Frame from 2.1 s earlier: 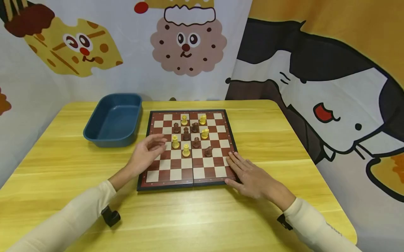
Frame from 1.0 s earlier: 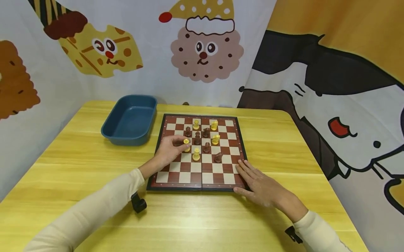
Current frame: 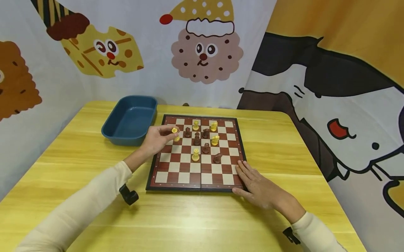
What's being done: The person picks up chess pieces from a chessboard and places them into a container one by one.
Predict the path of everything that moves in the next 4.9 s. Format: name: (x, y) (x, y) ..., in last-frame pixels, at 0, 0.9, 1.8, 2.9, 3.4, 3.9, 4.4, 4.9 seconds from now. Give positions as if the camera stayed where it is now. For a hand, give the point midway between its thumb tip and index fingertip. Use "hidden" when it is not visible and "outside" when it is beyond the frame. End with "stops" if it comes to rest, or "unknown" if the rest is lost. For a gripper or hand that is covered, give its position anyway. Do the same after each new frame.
cream chess queen: (175, 134) (149, 118) (139, 123) hidden hidden (150, 115) stops
left hand: (180, 131) (151, 115) (137, 111) (157, 110) (168, 113) (175, 117) (183, 122) (190, 127)

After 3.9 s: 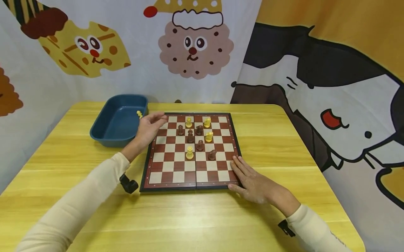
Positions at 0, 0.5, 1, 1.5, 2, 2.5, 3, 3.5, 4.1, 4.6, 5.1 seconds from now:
small dark brown chess piece: (181, 130) (181, 130) (181, 130) (181, 130) (180, 130) (177, 126) (169, 121) (158, 114) (139, 109) (131, 109) hidden
left hand: (166, 115) (175, 120) (182, 125) (183, 127) (182, 127) (178, 124) (171, 119) (160, 112) (139, 104) (124, 99) (136, 103)

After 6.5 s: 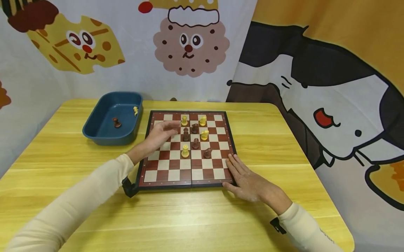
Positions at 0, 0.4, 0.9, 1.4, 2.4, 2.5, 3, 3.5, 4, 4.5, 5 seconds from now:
tall dark brown chess piece: (186, 134) (186, 134) (186, 135) (186, 134) (177, 122) (176, 121) (166, 117) (150, 115) (138, 113) (121, 110) (123, 122)
left hand: (179, 126) (188, 129) (190, 132) (190, 130) (182, 117) (180, 117) (168, 113) (152, 110) (139, 108) (122, 104) (124, 104)

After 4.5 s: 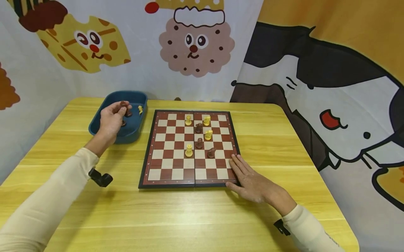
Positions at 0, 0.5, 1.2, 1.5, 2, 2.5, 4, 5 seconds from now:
tall dark brown chess piece: (127, 110) (129, 122) (133, 118) (135, 117) (138, 114) stops
cream chess king: (189, 150) (189, 150) (189, 150) (189, 150) (189, 150) (189, 150) (179, 136) (158, 123)
left hand: (128, 104) (130, 103) (146, 108) (156, 115) (170, 126) (189, 144) (184, 134) (164, 119)

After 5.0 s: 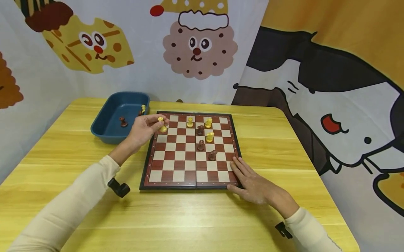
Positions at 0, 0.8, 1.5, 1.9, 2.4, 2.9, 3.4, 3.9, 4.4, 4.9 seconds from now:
cream chess king: (162, 125) (147, 116) (131, 116) (135, 127) (131, 130) stops
left hand: (166, 121) (152, 115) (134, 112) (129, 105) (141, 110) (155, 115) (172, 119) (183, 118) (192, 118) (194, 119)

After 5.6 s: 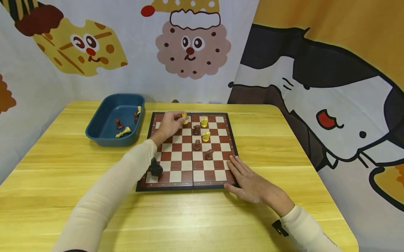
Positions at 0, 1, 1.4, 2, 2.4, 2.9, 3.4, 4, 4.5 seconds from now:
small cream chess piece: (185, 118) (176, 116) (166, 113) (142, 107) (130, 109) (129, 122) stops
left hand: (187, 115) (178, 113) (169, 109) (145, 104) (131, 103) (134, 101) (149, 104) (174, 109) (187, 117)

